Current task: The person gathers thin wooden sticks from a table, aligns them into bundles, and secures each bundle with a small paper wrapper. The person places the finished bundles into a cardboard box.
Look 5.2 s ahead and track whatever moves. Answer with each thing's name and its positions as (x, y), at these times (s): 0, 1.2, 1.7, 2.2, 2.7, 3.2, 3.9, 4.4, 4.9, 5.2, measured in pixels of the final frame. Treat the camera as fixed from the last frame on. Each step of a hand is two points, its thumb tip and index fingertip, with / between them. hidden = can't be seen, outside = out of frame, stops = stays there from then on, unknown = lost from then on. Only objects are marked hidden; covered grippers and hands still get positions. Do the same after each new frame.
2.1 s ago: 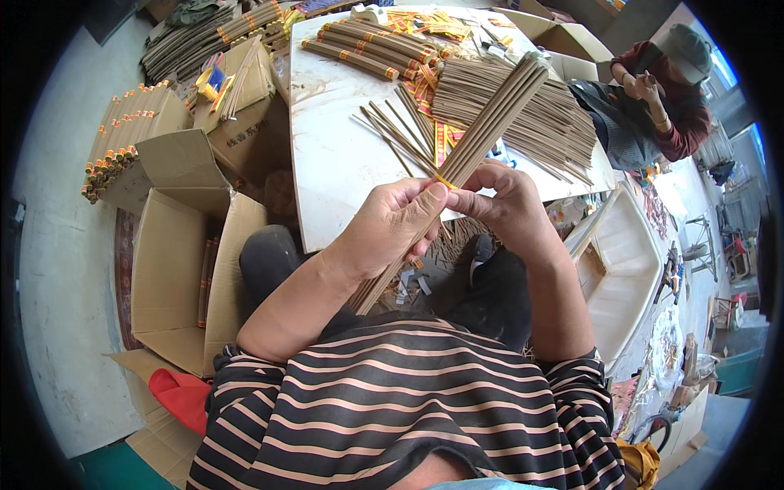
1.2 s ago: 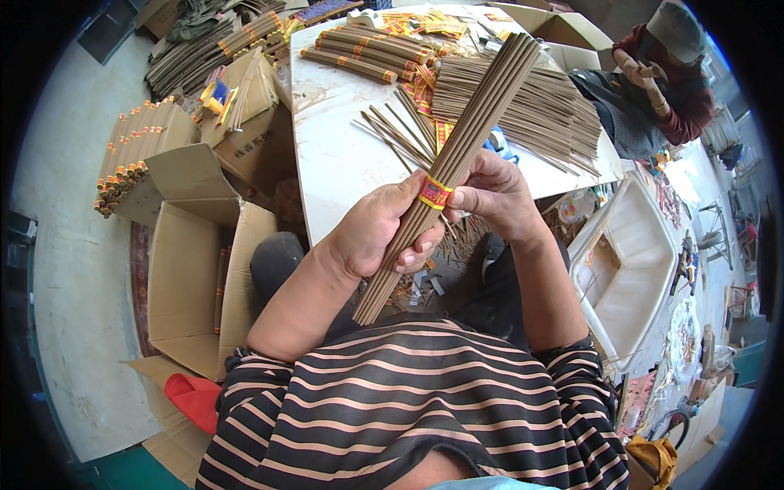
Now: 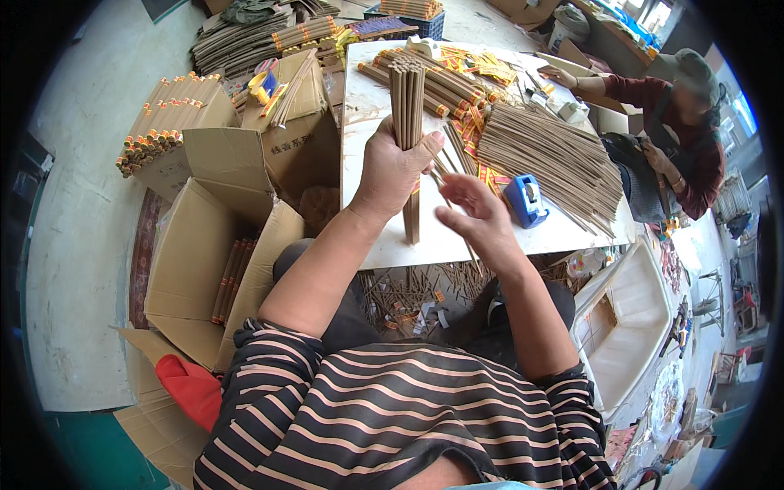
bundle of thin wooden sticks: (409, 149) (473, 177) (423, 222) (419, 230) (421, 176) (422, 190) (421, 178) (422, 170) (455, 238) (387, 351)
left hand: (440, 137)/(428, 142) (344, 140)/(343, 134) (344, 246)/(314, 187) (463, 171)/(436, 175) (473, 121)/(447, 142) (470, 132)/(440, 151) (467, 136)/(447, 154) (477, 142)/(457, 144) (471, 268)/(471, 248) (474, 331)/(475, 317)
right hand: (437, 206)/(440, 183) (441, 188)/(457, 188) (400, 244)/(416, 240) (388, 255)/(411, 250) (389, 184)/(391, 163) (385, 199)/(396, 190) (389, 187)/(394, 166) (386, 193)/(391, 155) (435, 270)/(456, 214) (465, 275)/(472, 276)

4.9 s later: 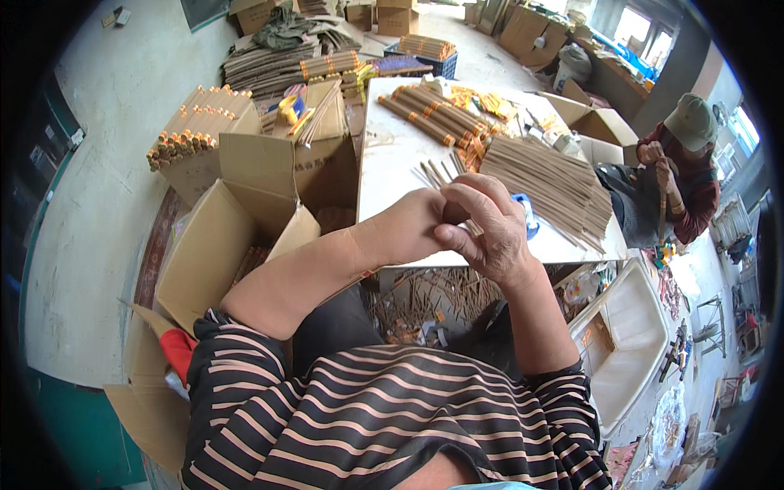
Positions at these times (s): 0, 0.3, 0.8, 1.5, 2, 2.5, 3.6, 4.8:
bundle of thin wooden sticks: (451, 214) (392, 313) (391, 324) (391, 291) (382, 282) (378, 284) (381, 286) (377, 312)
red and yellow paper wrapper: hidden hidden hidden hidden hidden (493, 214) (494, 199) (432, 265)
left hand: (464, 243)/(465, 230) (468, 301)/(469, 290) (457, 267)/(459, 290) (427, 247)/(429, 275) (416, 243)/(419, 269) (413, 243)/(417, 269) (418, 241)/(422, 266) (426, 262)/(434, 276)
right hand: (435, 233)/(450, 190) (460, 249)/(465, 250) (462, 245)/(461, 255) (486, 219)/(489, 218) (476, 208)/(491, 212) (484, 197)/(492, 201) (490, 193)/(491, 197) (434, 270)/(432, 276)

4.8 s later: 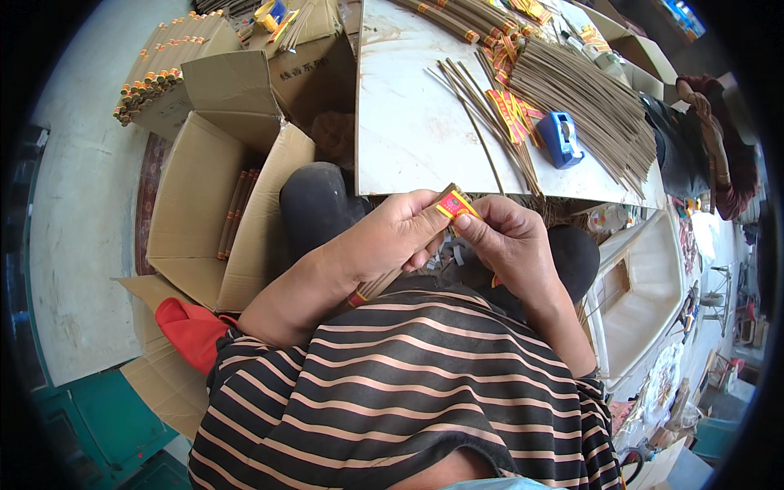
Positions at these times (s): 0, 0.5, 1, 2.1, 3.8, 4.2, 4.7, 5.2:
bundle of thin wooden sticks: (385, 272) (389, 276) (394, 279) (407, 276) (445, 276) (446, 274) stops
red and yellow paper wrapper: (458, 208) (465, 211) (468, 211) (474, 212) (484, 223) (485, 220) (490, 221) (494, 231)
left hand: (450, 206)/(459, 218) (453, 207)/(463, 221) (453, 203)/(467, 223) (459, 202)/(469, 234) (490, 230)/(467, 192) (487, 226)/(468, 198) (488, 219)/(462, 194) (486, 219)/(463, 195)
right hand: (462, 220)/(458, 222) (466, 216)/(460, 231) (464, 218)/(472, 231) (468, 222)/(476, 238) (493, 240)/(479, 230) (496, 237)/(480, 226) (486, 237)/(506, 235) (487, 237)/(506, 239)

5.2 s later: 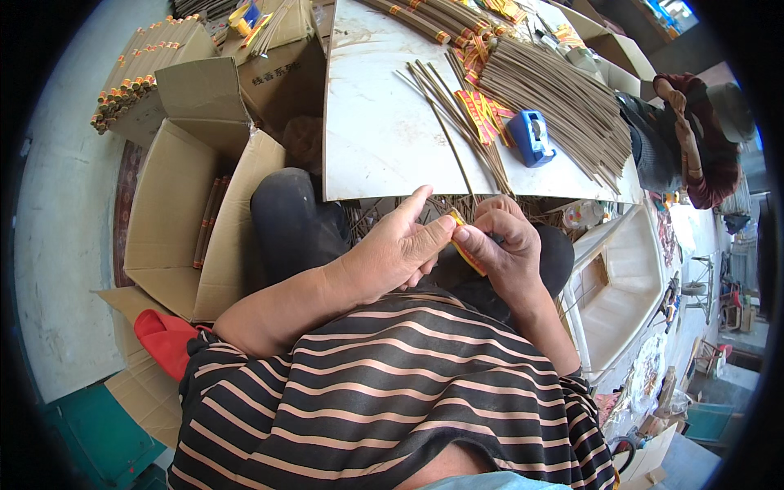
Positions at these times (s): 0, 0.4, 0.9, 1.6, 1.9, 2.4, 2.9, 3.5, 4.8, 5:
bundle of thin wooden sticks: (412, 272) (412, 263) (418, 266) (414, 277) (416, 274) (414, 280) (414, 283) (402, 280) (383, 275) (383, 276)
red and yellow paper wrapper: (461, 233) (450, 213) (445, 206) (450, 218) (448, 217) (457, 234) (462, 236) (460, 247) (446, 214) (444, 215)
left hand: (451, 222)/(430, 197) (445, 222)/(413, 182) (451, 224)/(419, 178) (458, 234)/(424, 192) (460, 232)/(429, 195) (460, 235)/(436, 198) (459, 240)/(447, 203) (448, 218)/(470, 222) (435, 201)/(444, 215) (430, 198)/(444, 216)
right hand: (453, 239)/(473, 240) (454, 223)/(464, 233) (460, 224)/(449, 224) (463, 238)/(452, 234) (463, 241)/(453, 233) (465, 239)/(455, 228) (467, 245)/(463, 234) (468, 263)/(462, 245) (445, 225)/(454, 228) (450, 217)/(455, 217)

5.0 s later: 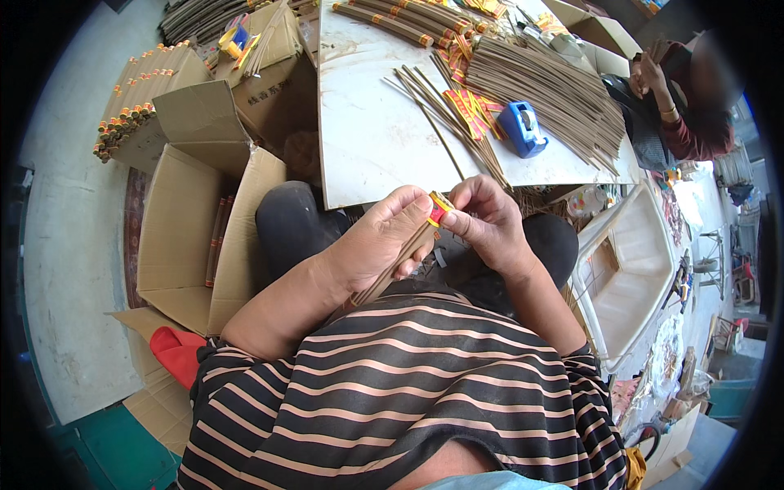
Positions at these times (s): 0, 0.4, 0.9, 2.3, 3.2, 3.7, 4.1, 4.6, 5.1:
bundle of thin wooden sticks: (385, 274) (388, 276) (400, 266) (474, 152) (475, 150) (420, 178) (381, 232) (379, 239) (379, 241)
red and yellow paper wrapper: (439, 209) (445, 207) (456, 213) (516, 89) (516, 84) (484, 93) (464, 134) (468, 143) (466, 144)
left hand: (422, 194)/(439, 211) (441, 214)/(451, 222) (456, 215)/(457, 239) (520, 80)/(520, 95) (522, 78)/(520, 94) (501, 99)/(491, 117) (480, 154)/(469, 160) (480, 167)/(464, 164) (474, 167)/(460, 167)
right hand: (445, 211)/(450, 212) (443, 225)/(445, 201) (459, 224)/(458, 211) (548, 143)/(543, 141) (541, 157)/(536, 163) (540, 138)/(536, 142) (484, 149)/(484, 154) (476, 153)/(483, 162) (472, 153)/(487, 166)

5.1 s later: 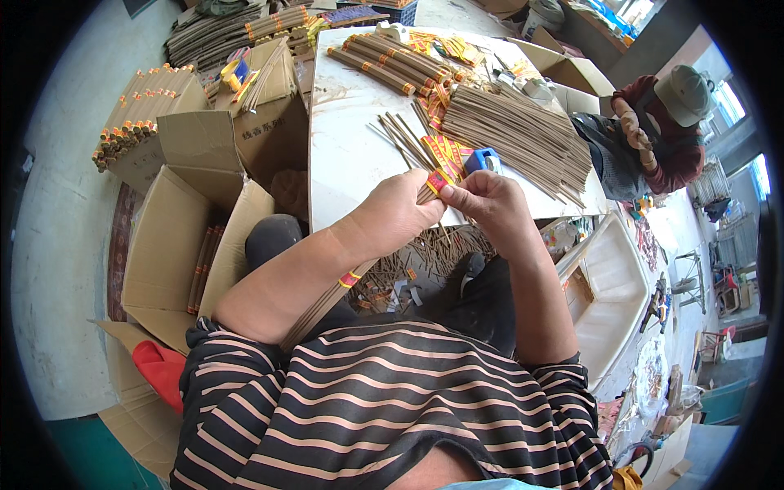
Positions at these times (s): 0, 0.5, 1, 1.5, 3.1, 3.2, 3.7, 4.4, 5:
bundle of thin wooden sticks: (360, 267) (369, 269) (373, 261) (376, 262) (376, 260) (377, 260) (371, 237) (470, 137) (395, 116)
red and yellow paper wrapper: (437, 183) (434, 193) (427, 184) (432, 189) (441, 182) (442, 182) (455, 149) (345, 175) (369, 193)
left hand: (444, 202)/(432, 203) (444, 206)/(442, 218) (417, 172)/(438, 189) (420, 179)/(440, 182) (429, 170)/(443, 197) (428, 169)/(444, 197) (443, 129)/(464, 159) (349, 178)/(365, 184) (329, 171)/(331, 164)
right hand: (441, 190)/(456, 201) (437, 197)/(453, 200) (469, 177)/(458, 186) (441, 203)/(440, 199) (446, 188)/(426, 185) (448, 191)/(428, 186) (453, 165)/(434, 161) (433, 132)/(435, 124) (359, 151)/(370, 157)

